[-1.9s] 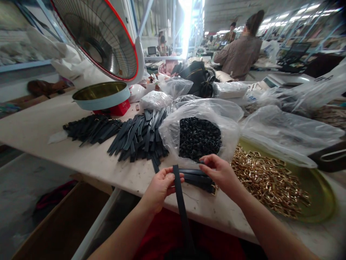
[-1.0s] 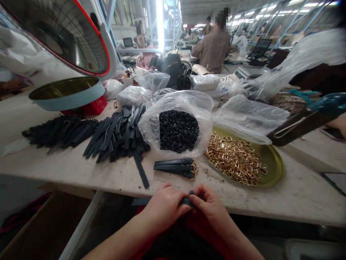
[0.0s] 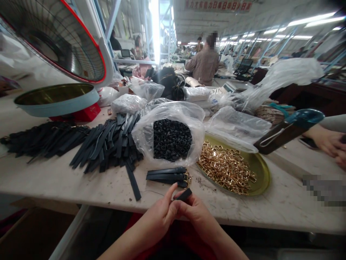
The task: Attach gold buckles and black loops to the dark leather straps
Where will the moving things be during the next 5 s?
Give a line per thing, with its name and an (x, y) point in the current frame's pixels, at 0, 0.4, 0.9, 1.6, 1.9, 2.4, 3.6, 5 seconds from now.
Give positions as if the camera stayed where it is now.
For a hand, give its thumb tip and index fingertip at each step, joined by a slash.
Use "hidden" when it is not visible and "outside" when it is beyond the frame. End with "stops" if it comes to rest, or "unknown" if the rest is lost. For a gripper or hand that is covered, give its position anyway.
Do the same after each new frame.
dark leather strap: (183, 196) (168, 178) (165, 182) (181, 177) (177, 182) (176, 190) (159, 218) (180, 190)
gold buckle: hidden hidden (200, 150) (195, 173) (184, 184) (184, 192) hidden (186, 201)
left hand: (177, 202)/(178, 185) (167, 179)/(168, 187) (168, 184)/(169, 193) (185, 182)/(184, 188) (184, 185)/(182, 189) (181, 193)/(182, 193) (166, 227)/(166, 225) (184, 196)/(187, 200)
right hand: (177, 203)/(176, 201) (183, 153)/(181, 151) (200, 152)/(198, 151) (198, 168)/(197, 173) (184, 186)/(186, 188) (187, 190)/(183, 193) (170, 227)/(163, 221) (189, 199)/(185, 199)

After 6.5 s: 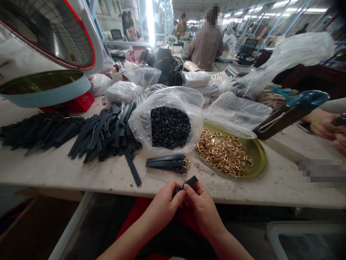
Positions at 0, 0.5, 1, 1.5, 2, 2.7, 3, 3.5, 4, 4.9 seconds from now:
dark leather strap: (186, 186) (186, 188) (184, 193) (178, 185) (165, 168) (175, 180) (177, 184) (177, 191) (178, 195) (184, 211)
gold buckle: (183, 186) (181, 191) (179, 191) (174, 182) (160, 170) (172, 179) (177, 183) (176, 186) (190, 185) hidden
small black loop: hidden hidden hidden hidden (181, 142) (180, 177) (182, 180) (181, 189) (183, 193) (182, 213)
left hand: (184, 192)/(184, 195) (185, 193)/(182, 197) (181, 196)/(178, 201) (179, 187)/(175, 183) (166, 170)/(167, 169) (179, 179)/(180, 187) (178, 186)/(182, 177) (179, 189)/(175, 187) (183, 197)/(181, 198) (183, 216)/(181, 229)
right hand: (186, 185)/(185, 183) (187, 184)/(186, 190) (185, 195)/(186, 198) (183, 184)/(181, 190) (180, 144)/(180, 145) (182, 174)/(178, 176) (183, 177)/(182, 179) (183, 188)/(179, 186) (185, 188)/(188, 192) (184, 211)/(184, 211)

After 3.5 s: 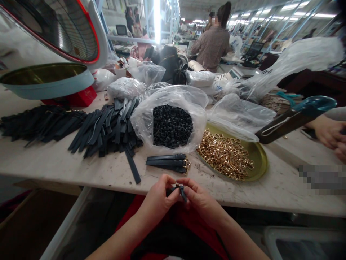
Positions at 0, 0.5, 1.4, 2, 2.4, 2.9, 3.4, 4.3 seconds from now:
dark leather strap: (177, 191) (179, 194) (183, 211) (185, 218) (183, 219) (183, 216) (181, 217) (183, 230)
gold buckle: (177, 186) (191, 186) hidden hidden hidden hidden hidden hidden
small black loop: (182, 189) (183, 193) (181, 213) (192, 216) (185, 218) (182, 217) (180, 217) hidden
left hand: (179, 188)/(176, 187) (183, 197)/(180, 198) (182, 216)/(179, 229) (179, 226)/(175, 241) (179, 221)/(177, 235) (181, 224)/(180, 234) (184, 220)/(180, 232) (182, 237)/(175, 257)
right hand: (184, 188)/(179, 186) (186, 188)/(188, 193) (183, 211)/(183, 211) (187, 221)/(183, 215) (185, 222)/(182, 220) (185, 213)/(185, 213) (182, 217)/(182, 218) (187, 234)/(179, 228)

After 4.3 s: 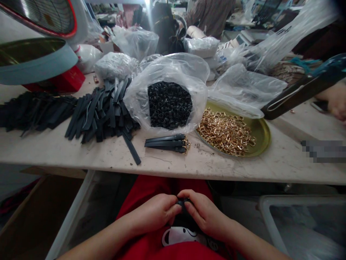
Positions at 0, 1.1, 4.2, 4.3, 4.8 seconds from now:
dark leather strap: (182, 202) (180, 173) hidden hidden hidden
dark leather strap: hidden hidden (114, 102) (170, 145) (158, 150)
left hand: (181, 208)/(175, 223) (177, 175)/(174, 175) (106, 119)/(108, 117) (140, 145)/(145, 145) (161, 129)/(162, 129)
right hand: (185, 205)/(178, 201) (184, 171)/(180, 166) (186, 157)/(186, 145) (197, 151)/(185, 142) (170, 164)/(166, 157)

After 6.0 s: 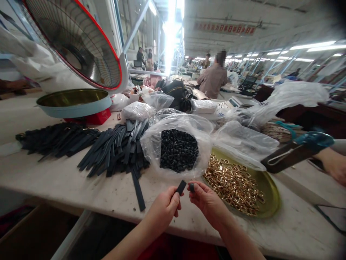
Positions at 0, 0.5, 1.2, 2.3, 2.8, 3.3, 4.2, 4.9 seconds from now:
dark leather strap: (181, 188) (186, 195) (187, 213) (196, 196) (188, 194) (195, 208) (199, 211) (199, 223)
small black loop: (191, 188) (193, 194) (192, 209) hidden hidden hidden hidden hidden
gold buckle: hidden hidden hidden hidden (197, 201) (201, 202) (193, 213) (193, 228)
left hand: (180, 193)/(183, 198) (185, 200)/(188, 207) (187, 216)/(193, 217) (197, 201)/(196, 207) (200, 195)/(196, 202) (194, 214)/(195, 223) (196, 218)/(194, 231) (197, 233)/(190, 241)
right hand: (193, 185)/(189, 185) (197, 194)/(195, 187) (193, 209)/(191, 207) (224, 175)/(223, 177) (199, 203)/(197, 201) (204, 202)/(198, 197) (196, 213)/(197, 215) (194, 224)/(196, 231)

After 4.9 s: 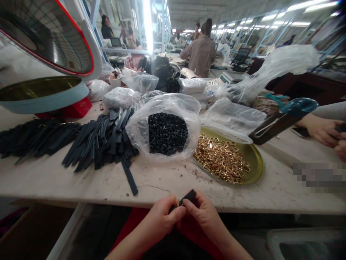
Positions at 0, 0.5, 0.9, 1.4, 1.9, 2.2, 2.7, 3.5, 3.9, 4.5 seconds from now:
dark leather strap: (187, 199) (174, 177) (167, 170) (175, 166) (181, 170) (181, 173) (180, 176) (180, 182) (181, 183) (180, 191)
gold buckle: (181, 204) hidden hidden hidden hidden hidden hidden (178, 182) (178, 183) (182, 188)
small black loop: hidden hidden (179, 148) (183, 163) (186, 164) (188, 168) (185, 172) (187, 177) (187, 180) (186, 194)
left hand: (185, 207)/(179, 215) (176, 182)/(178, 183) (167, 171)/(168, 178) (174, 167)/(175, 175) (180, 173)/(182, 181) (179, 176)/(178, 184) (179, 180)/(179, 189) (179, 188)/(183, 180) (178, 186)/(177, 179) (180, 191)/(176, 192)
right hand: (182, 200)/(185, 205) (183, 152)/(181, 156) (179, 152)/(179, 153) (186, 160)/(185, 164) (189, 162)/(187, 167) (191, 166)/(191, 168) (188, 172)/(188, 172) (189, 177)/(189, 177) (194, 177)/(183, 183) (186, 190)/(181, 192)

